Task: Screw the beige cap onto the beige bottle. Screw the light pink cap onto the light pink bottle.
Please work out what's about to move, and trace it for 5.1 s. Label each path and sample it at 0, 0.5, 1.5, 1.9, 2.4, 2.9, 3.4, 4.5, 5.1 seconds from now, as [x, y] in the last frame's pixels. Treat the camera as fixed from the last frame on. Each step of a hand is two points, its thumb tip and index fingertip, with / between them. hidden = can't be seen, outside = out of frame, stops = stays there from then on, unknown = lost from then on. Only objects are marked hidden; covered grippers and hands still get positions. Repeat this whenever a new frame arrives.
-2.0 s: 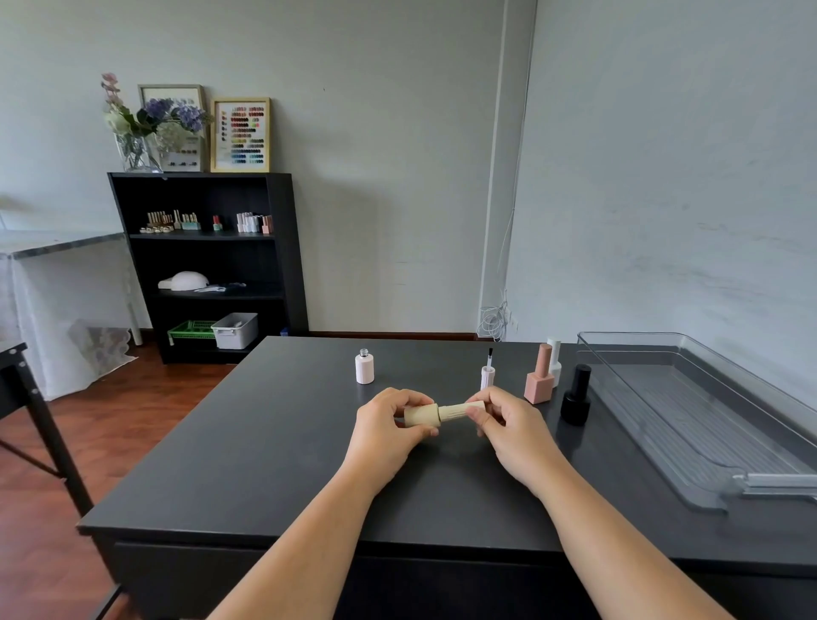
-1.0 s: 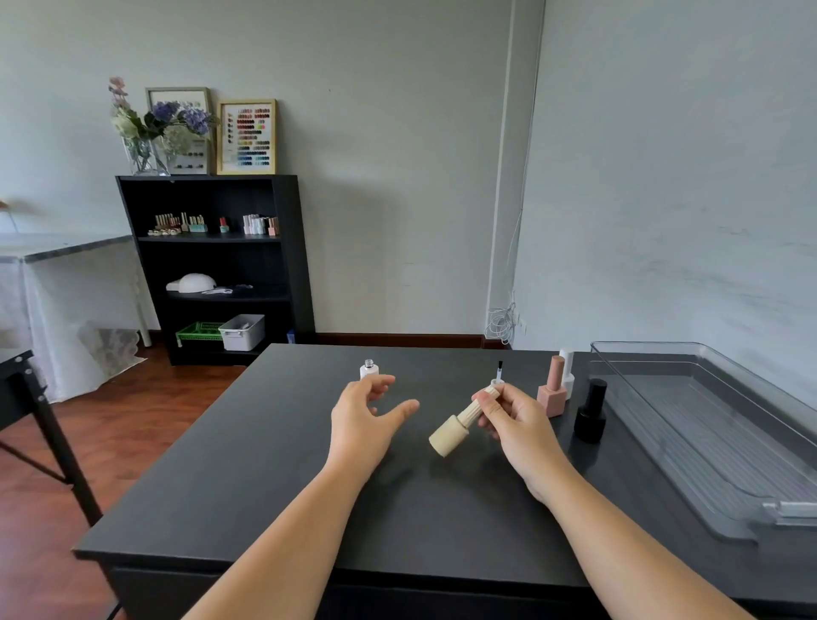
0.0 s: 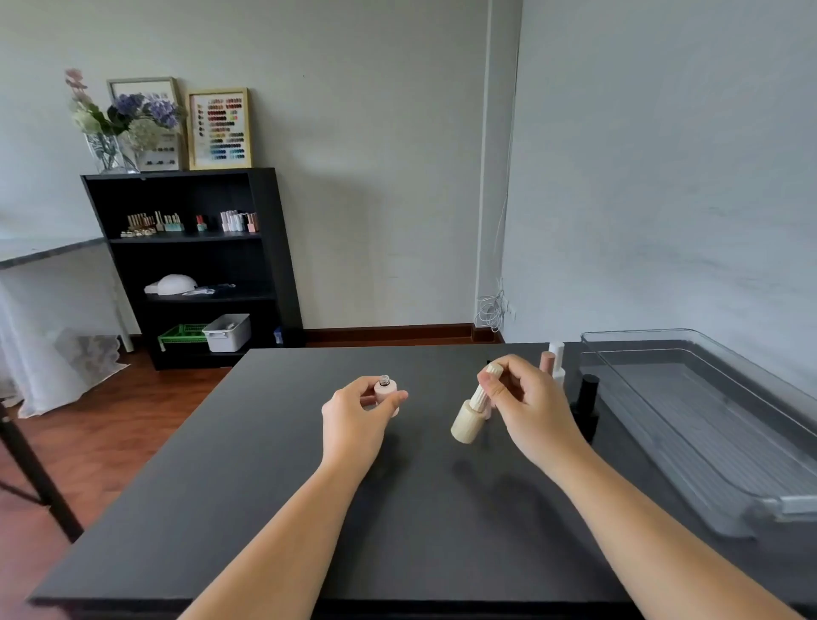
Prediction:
beige nail polish bottle with cap: [472, 415] [546, 415] stops
light pink nail polish bottle: [386, 392] [405, 427] [407, 431] [401, 423] [402, 424] [402, 423] [403, 428] [408, 435] [408, 435]
light pink brush cap: [486, 386] [486, 386] [486, 386] [471, 392] [470, 405] [471, 413] [463, 417] [447, 426] [445, 427]
left hand: [401, 390]/[392, 384] [425, 432]/[406, 418] [427, 436]/[405, 422] [414, 420]/[407, 409] [415, 435]/[403, 410] [411, 436]/[410, 414] [410, 440]/[416, 417] [417, 447]/[423, 425] [419, 447]/[423, 424]
right hand: [481, 373]/[484, 391] [540, 378]/[547, 377] [474, 395]/[494, 390] [466, 393]/[471, 410] [475, 409]/[455, 397] [470, 415]/[470, 411] [463, 423]/[458, 416] [461, 410]/[462, 434] [462, 416]/[462, 433]

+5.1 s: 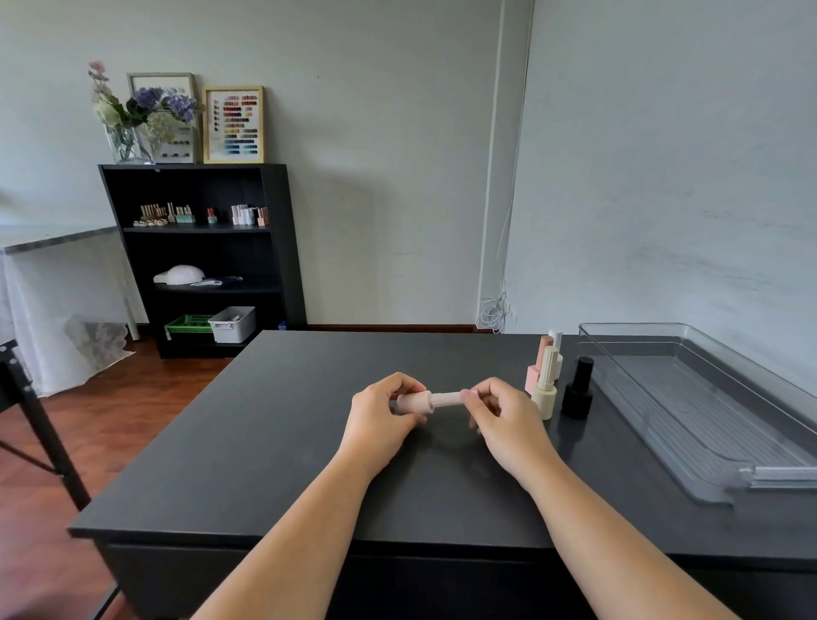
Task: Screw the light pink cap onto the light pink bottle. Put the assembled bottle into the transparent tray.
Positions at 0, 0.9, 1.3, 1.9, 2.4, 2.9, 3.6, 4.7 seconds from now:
light pink nail polish bottle: [414, 404] [414, 405] [415, 405] [418, 408] [564, 376] [670, 357] [696, 336] [698, 339]
light pink brush cap: [448, 399] [447, 400] [449, 401] [452, 401] [587, 343] [689, 326] [709, 310] [703, 313]
black nail polish bottle: [578, 395] [578, 395] [578, 395] [578, 395] [578, 395] [578, 395] [656, 332] [679, 333]
left hand: [423, 417]/[428, 396] [423, 420]/[429, 397] [423, 421]/[429, 398] [427, 425]/[432, 398] [539, 374]/[523, 344] [600, 365]/[585, 348] [667, 307]/[655, 299] [658, 308]/[645, 293]
right hand: [464, 390]/[464, 405] [462, 387]/[463, 404] [463, 383]/[461, 401] [469, 389]/[462, 400] [596, 312]/[594, 329] [694, 293]/[689, 307] [710, 285]/[703, 295] [687, 288]/[687, 289]

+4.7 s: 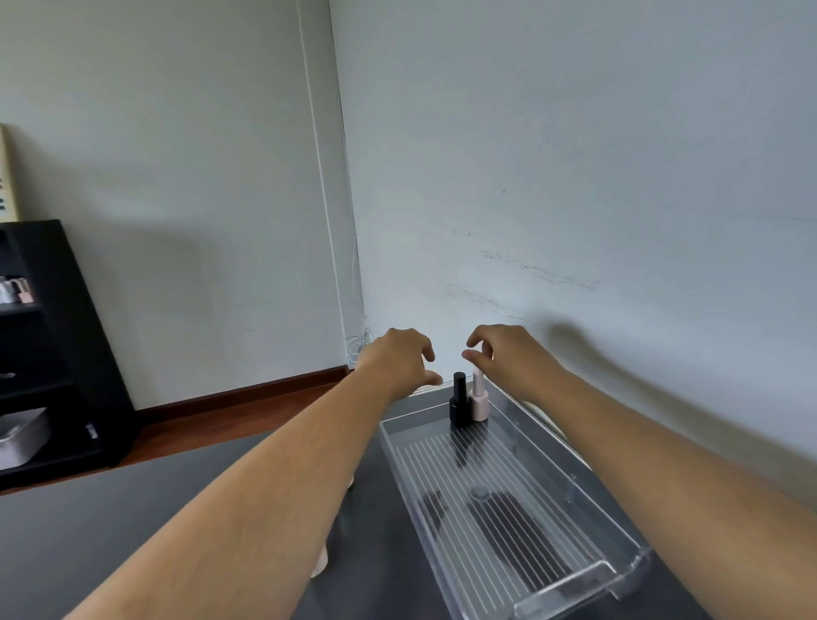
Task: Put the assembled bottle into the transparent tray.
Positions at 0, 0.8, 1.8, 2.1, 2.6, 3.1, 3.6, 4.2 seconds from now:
beige nail polish bottle with cap: [320, 559] [320, 559] [320, 559] [320, 559] [320, 559] [320, 559] [330, 499] [400, 416]
square salmon pink nail polish bottle: [325, 495] [325, 495] [412, 401] [418, 414] stops
white nail polish bottle: [335, 472] [335, 472] [437, 394] [442, 410] stops
left hand: [441, 377]/[431, 358] [322, 461]/[319, 454] [409, 363]/[407, 363] [418, 379]/[417, 377] [426, 381]/[416, 368] [350, 460]/[342, 452] [327, 468]/[328, 467] [392, 382]/[397, 382]
right hand: [464, 349]/[467, 346] [333, 439]/[331, 424] [434, 365]/[432, 362] [437, 377]/[435, 377] [435, 381]/[433, 369] [438, 466]/[437, 436] [442, 496]/[446, 449] [441, 494]/[444, 450]

